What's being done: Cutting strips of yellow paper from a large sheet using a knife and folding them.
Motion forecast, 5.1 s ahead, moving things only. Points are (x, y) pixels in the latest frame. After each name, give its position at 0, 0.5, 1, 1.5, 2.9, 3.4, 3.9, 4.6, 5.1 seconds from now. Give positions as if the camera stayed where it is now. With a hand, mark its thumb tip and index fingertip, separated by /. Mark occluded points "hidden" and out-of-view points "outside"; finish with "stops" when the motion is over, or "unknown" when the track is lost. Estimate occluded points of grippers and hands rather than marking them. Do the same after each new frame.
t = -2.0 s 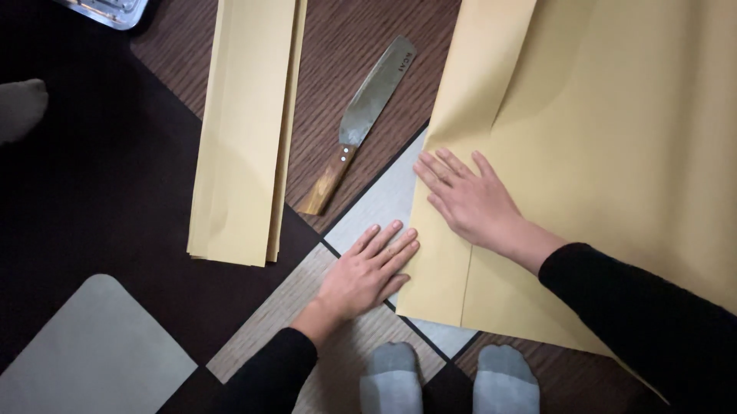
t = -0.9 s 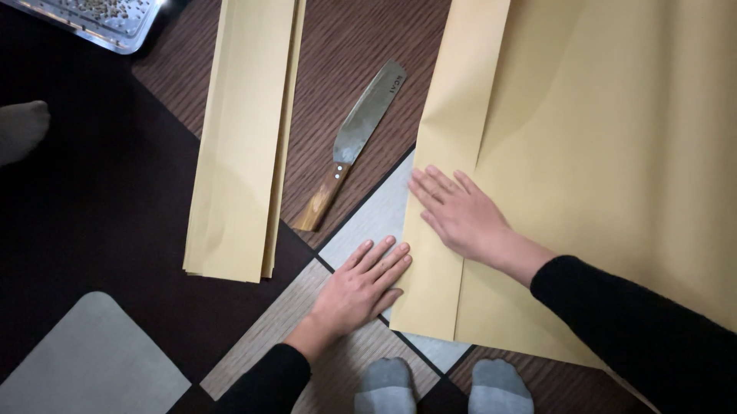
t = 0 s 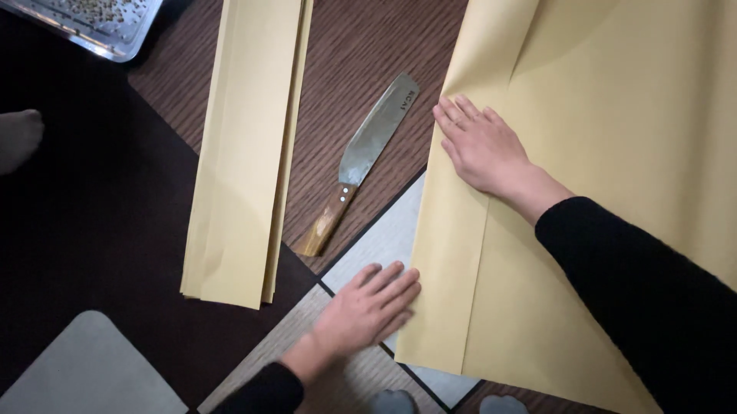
large yellow paper sheet: (587, 195) (593, 183) (579, 159) (572, 147) (583, 133) (582, 130) (587, 133) (582, 114) (579, 114)
left hand: (411, 319)/(418, 281) (438, 193)/(448, 151) (432, 189)/(439, 146) (429, 189)/(438, 145) (434, 182)/(438, 139) stops
right hand: (445, 141)/(439, 107) (449, 138)/(437, 105) (439, 143)/(429, 113) (439, 105)/(434, 76) (440, 53)/(452, 14) (447, 0)/outside (432, 67)/(450, 28) outside outside

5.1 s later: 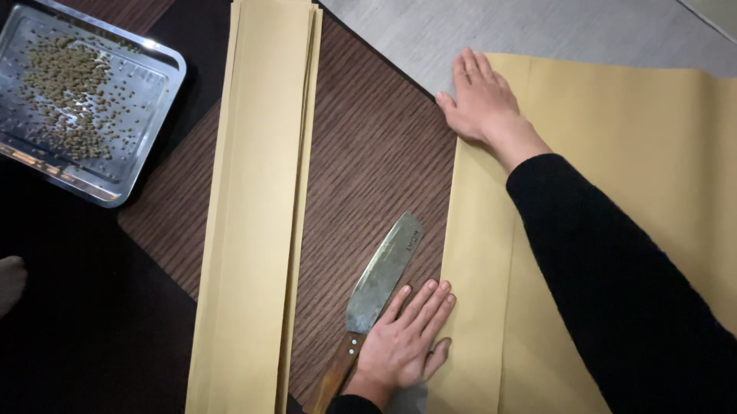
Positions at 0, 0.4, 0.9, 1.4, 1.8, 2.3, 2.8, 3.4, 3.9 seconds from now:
large yellow paper sheet: (599, 274) (591, 271) (598, 291) (616, 318) (628, 326) (636, 334) (638, 352) (651, 347) (646, 345)
left hand: (450, 340)/(450, 292) (451, 341)/(452, 293) (449, 349)/(450, 299) (442, 351)/(450, 304) (444, 344)/(447, 300) outside/(436, 384) outside outside outside
right hand: (443, 93)/(461, 55) (444, 93)/(459, 56) (436, 145)/(452, 103) (425, 233)/(436, 188) (413, 314)/(418, 262) (417, 304)/(429, 255) (425, 334)/(428, 279) (426, 381)/(423, 333) (424, 386)/(429, 329)

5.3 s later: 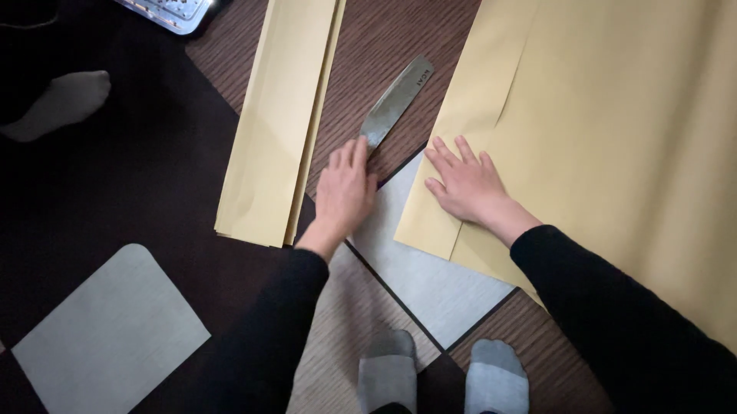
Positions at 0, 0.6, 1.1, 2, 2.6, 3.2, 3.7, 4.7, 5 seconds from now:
wooden-handled knife: (375, 130) (362, 226) (359, 270) (390, 308) (383, 286) (377, 283) (375, 281) (375, 274) (376, 274)
large yellow paper sheet: (599, 144) (599, 144) (599, 144) (599, 144) (578, 154) (570, 156) (563, 158) (567, 162) (568, 163)
left hand: (372, 180)/(363, 139) (350, 269)/(338, 239) (345, 311)/(342, 281) (375, 332)/(363, 315) (375, 313)/(359, 300) (370, 313)/(356, 303) (369, 313)/(352, 300) (371, 303)/(355, 292) (371, 303)/(356, 290)
right hand: (428, 181)/(429, 151) (440, 172)/(432, 146) (422, 193)/(435, 143) (419, 201)/(433, 144) (420, 189)/(433, 144) (418, 191)/(434, 143) stops

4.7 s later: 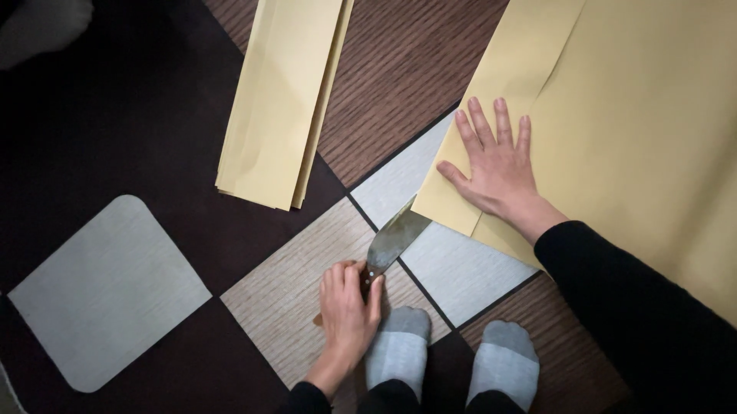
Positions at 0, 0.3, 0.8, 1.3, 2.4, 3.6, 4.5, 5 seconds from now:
wooden-handled knife: (387, 248) (387, 249) (389, 239) (393, 229) (389, 253) (393, 242) (401, 215) (396, 225)
large yellow paper sheet: (610, 138) (610, 139) (611, 141) (616, 144) (617, 157) (609, 159) (614, 157) (624, 159)
left hand: (380, 278)/(364, 266) (381, 278)/(365, 264) (383, 268)/(367, 256) (391, 258)/(375, 246) (381, 283)/(367, 268) (387, 269)/(371, 254) (394, 241)/(378, 229) (391, 254)/(375, 240)
right hand: (440, 165)/(461, 112) (439, 166)/(461, 113) (439, 168)/(461, 115) (440, 168)/(461, 122) (467, 128)/(483, 87) (466, 127)/(483, 82) (466, 126)/(483, 84) (458, 140)/(476, 102)

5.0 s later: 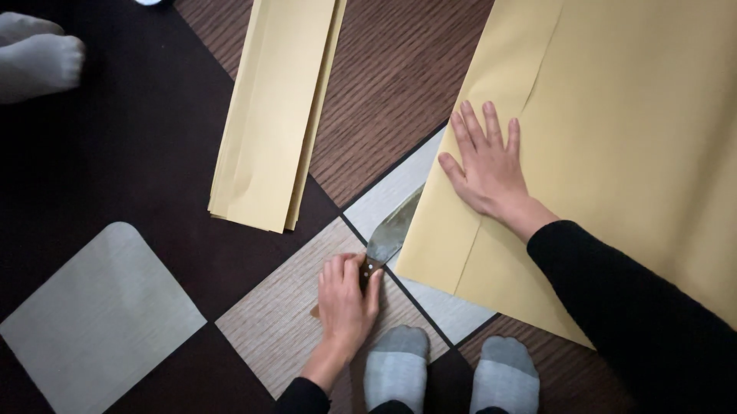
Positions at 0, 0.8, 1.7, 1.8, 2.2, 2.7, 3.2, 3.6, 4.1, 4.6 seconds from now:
wooden-handled knife: (386, 241) (392, 226) (391, 210) (391, 209) (392, 205) (391, 201) (393, 197) (396, 182) (401, 166) (404, 148)
large yellow paper sheet: (599, 167) (600, 167) (600, 158) (595, 155) (584, 153) (579, 151) (580, 151) (579, 148) (586, 142) (588, 134)
left hand: (382, 271)/(366, 258) (388, 254)/(370, 242) (387, 240)/(372, 229) (383, 239)/(368, 226) (386, 233)/(372, 221) (385, 232)/(371, 216) (386, 223)/(371, 210) (389, 211)/(374, 197) (393, 193)/(377, 182) (397, 174)/(380, 165)
right hand: (441, 156)/(455, 118) (443, 154)/(457, 116) (462, 100)/(466, 67) (465, 82)/(469, 66) (468, 74)/(479, 31) (465, 69)/(477, 30) (466, 68)/(476, 30) (469, 65)/(477, 29) (468, 65)/(478, 28) (467, 63)/(483, 22)

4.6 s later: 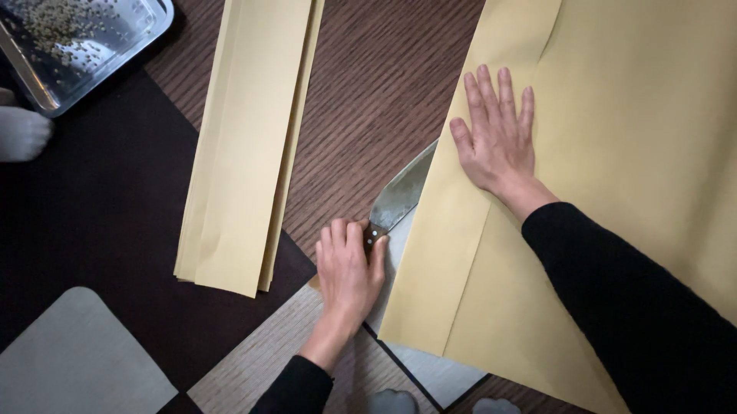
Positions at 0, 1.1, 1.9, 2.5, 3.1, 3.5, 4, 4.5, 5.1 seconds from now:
wooden-handled knife: (389, 210) (404, 165) (402, 146) (401, 161) (403, 154) (406, 139) (412, 124) (415, 109) (418, 96)
large yellow paper sheet: (587, 201) (599, 190) (594, 136) (589, 148) (594, 143) (603, 131) (605, 125) (603, 126) (606, 120)
left hand: (382, 238)/(364, 228) (396, 197)/(378, 181) (440, 202)/(439, 175) (393, 190)/(375, 174) (392, 183)/(379, 165) (396, 167)/(381, 152) (400, 156)/(384, 135) (403, 139)/(391, 121) (407, 126)/(391, 107)
right hand: (456, 121)/(472, 75) (442, 127)/(472, 71) (476, 30)/outside (473, 29)/outside (478, 27)/outside (475, 25)/outside (478, 24)/outside (480, 23)/outside (480, 21)/outside

